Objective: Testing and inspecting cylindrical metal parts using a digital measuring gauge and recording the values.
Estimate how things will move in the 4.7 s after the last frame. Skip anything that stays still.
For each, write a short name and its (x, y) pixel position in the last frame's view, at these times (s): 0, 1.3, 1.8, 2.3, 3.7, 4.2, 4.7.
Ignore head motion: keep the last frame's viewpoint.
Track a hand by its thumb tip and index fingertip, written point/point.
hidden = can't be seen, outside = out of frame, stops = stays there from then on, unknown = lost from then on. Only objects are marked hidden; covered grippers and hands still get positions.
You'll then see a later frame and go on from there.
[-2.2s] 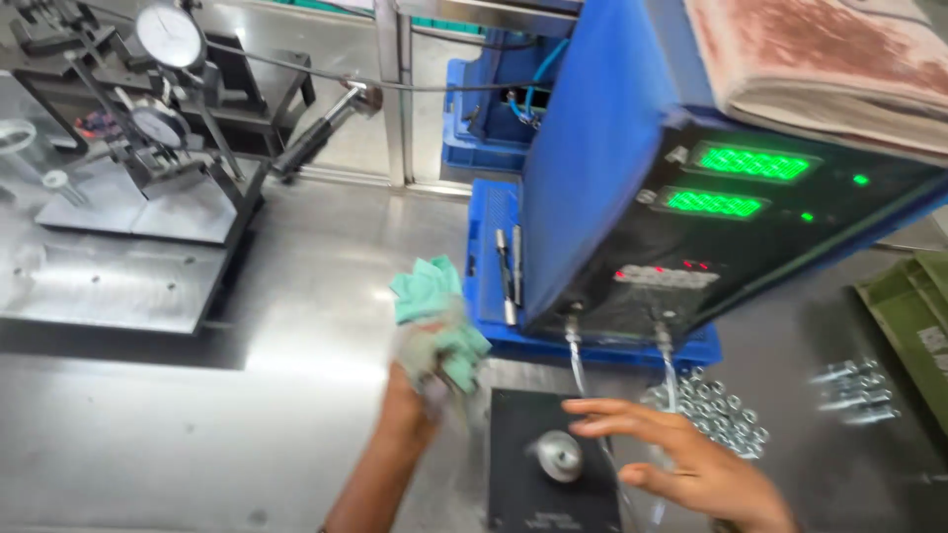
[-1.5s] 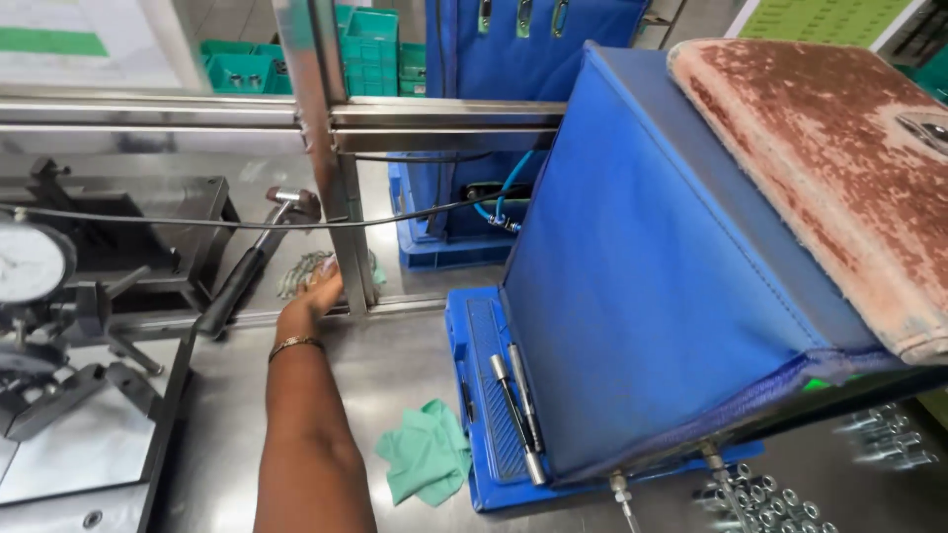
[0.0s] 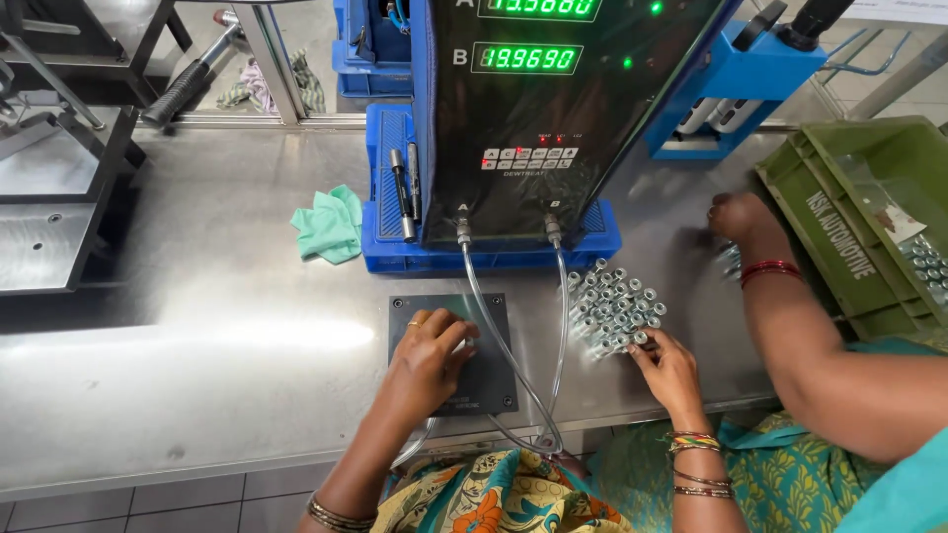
cylindrical metal part: (464, 343) (372, 264) (178, 333) (157, 345) stops
cylindrical metal part: (638, 339) (527, 311) (416, 346) (413, 346) (443, 356) stops
cylindrical metal part: hidden hidden hidden hidden (572, 359) (571, 352) (601, 314)
left hand: (467, 349)/(470, 330) (410, 278)/(381, 255) (211, 328)/(178, 325) (434, 331)/(427, 315) (459, 362)/(459, 339) stops
right hand: (631, 347)/(643, 333) (532, 309)/(532, 294) (453, 353)/(432, 327) (466, 356)/(440, 336) (567, 366)/(570, 348) (562, 361)/(565, 343) (602, 315)/(597, 303)

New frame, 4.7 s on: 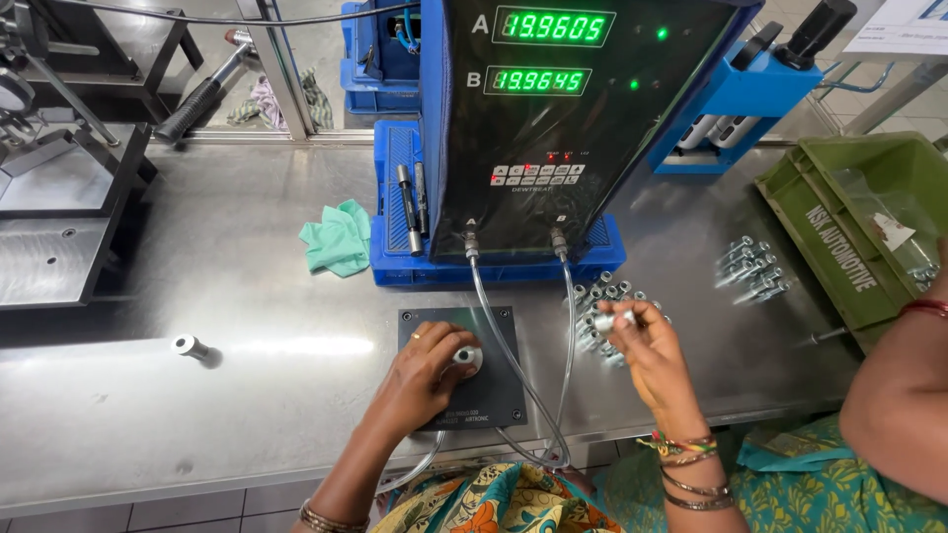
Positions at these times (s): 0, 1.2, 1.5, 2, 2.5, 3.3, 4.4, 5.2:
cylindrical metal part: (465, 357) (177, 349) (177, 349) (177, 349) (177, 349) (177, 349) (177, 349) (184, 366)
cylindrical metal part: (615, 320) (471, 350) (465, 355) (472, 359) (473, 361) (467, 359) (126, 387) (126, 387)
cylindrical metal part: hidden hidden hidden (589, 348) (561, 353) (601, 311) (460, 355) (455, 354)
left hand: (470, 370)/(477, 345) (486, 374)/(471, 328) (476, 369)/(466, 343) (468, 373)/(474, 342) (472, 370)/(482, 350) (469, 366)/(479, 346) (426, 340)/(413, 318) (225, 364)/(195, 354)
right hand: (616, 321)/(611, 310) (484, 365)/(475, 334) (571, 322)/(578, 308) (581, 353)/(592, 339) (553, 362)/(566, 344) (593, 309)/(588, 295) (465, 367)/(447, 339) (463, 364)/(442, 340)

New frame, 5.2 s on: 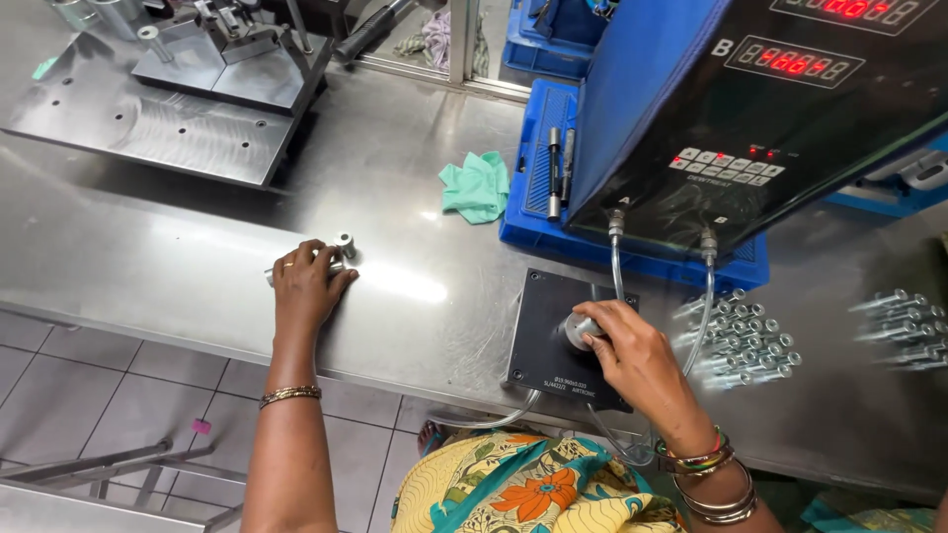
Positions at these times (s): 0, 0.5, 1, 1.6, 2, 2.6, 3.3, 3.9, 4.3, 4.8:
cylindrical metal part: (336, 265) (291, 242) stops
cylindrical metal part: (587, 327) (583, 330) (599, 327) (638, 317) (606, 321) (605, 325) (606, 331) (616, 335) stops
cylindrical metal part: hidden hidden hidden hidden hidden hidden hidden (727, 372) (696, 373) (755, 355)
left hand: (356, 275)/(333, 259) (300, 249)/(296, 231) (444, 276)/(447, 250) (596, 345)/(582, 328) (565, 304)/(559, 298) (586, 339)/(587, 309) (597, 353)/(594, 323) (606, 356)/(606, 325) (593, 352)/(612, 326) (591, 354)/(611, 330)
right hand: (591, 339)/(578, 310) (591, 340)/(577, 311) (599, 342)/(588, 312) (616, 334)/(623, 300) (592, 338)/(590, 304) (595, 348)/(595, 309) (694, 333)/(695, 322) (717, 375)/(732, 359) (679, 373)/(695, 364) (745, 351)/(751, 341)

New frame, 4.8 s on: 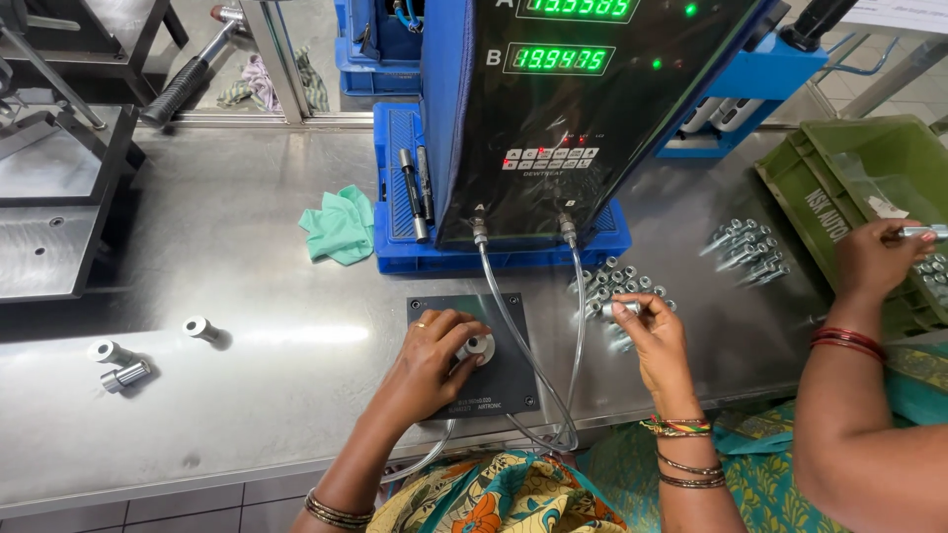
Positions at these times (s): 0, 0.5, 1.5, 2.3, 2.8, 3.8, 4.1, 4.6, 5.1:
cylindrical metal part: (474, 345) (391, 268) (205, 345) stops
cylindrical metal part: (625, 309) (503, 331) (469, 340) (470, 347) (475, 348) (468, 343) (353, 269) (223, 326) (223, 326)
cylindrical metal part: hidden hidden hidden (617, 341) (605, 344) (587, 308) (471, 338) (454, 347) (469, 346)
left hand: (476, 361)/(486, 333) (412, 283)/(399, 255) (487, 359)/(475, 318) (481, 358)/(477, 331) (484, 358)/(483, 337) (477, 355)/(477, 324) (380, 278)/(358, 258) (359, 307)/(343, 292) (484, 358)/(471, 330)
right hand: (616, 308)/(619, 298) (499, 342)/(501, 312) (484, 354)/(485, 325) (606, 347)/(620, 330) (598, 349)/(605, 332) (585, 301)/(577, 288) (469, 350)/(470, 320) (469, 357)/(451, 327) (559, 311)/(560, 299)

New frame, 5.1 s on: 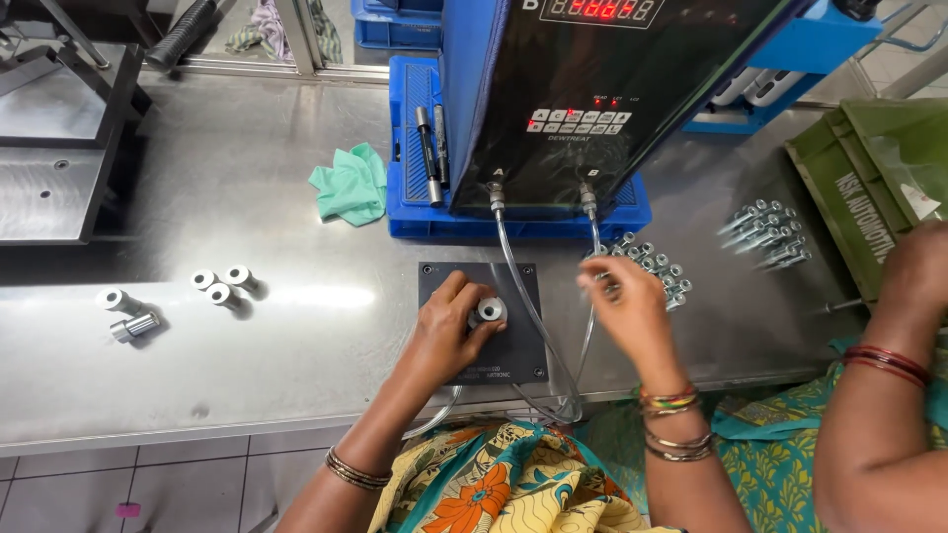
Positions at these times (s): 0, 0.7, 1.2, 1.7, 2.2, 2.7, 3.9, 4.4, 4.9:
cylindrical metal part: (490, 309) (494, 314) (496, 314) (496, 311) (333, 263) (249, 289) hidden hidden hidden
cylindrical metal part: hidden (602, 290) (600, 299) (634, 273) (497, 303) (478, 316) (578, 372) hidden hidden
left hand: (501, 324)/(489, 295) (484, 330)/(504, 298) (501, 329)/(502, 301) (504, 329)/(496, 300) (352, 269)/(333, 256) (438, 295)/(426, 274) (568, 389)/(564, 369) unknown
right hand: (579, 281)/(582, 269) (593, 300)/(602, 277) (591, 304)/(600, 291) (627, 274)/(629, 263) (489, 319)/(490, 289) (487, 326)/(465, 292) outside outside outside

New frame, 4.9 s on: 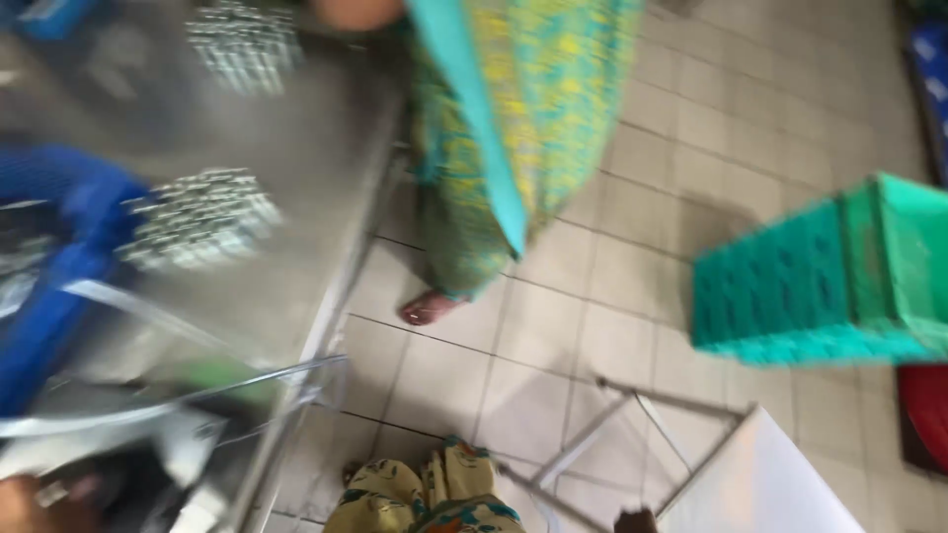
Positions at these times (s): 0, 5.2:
left hand: (152, 457)/(121, 441) outside
right hand: (608, 498)/(615, 480) (217, 312)/(206, 282)

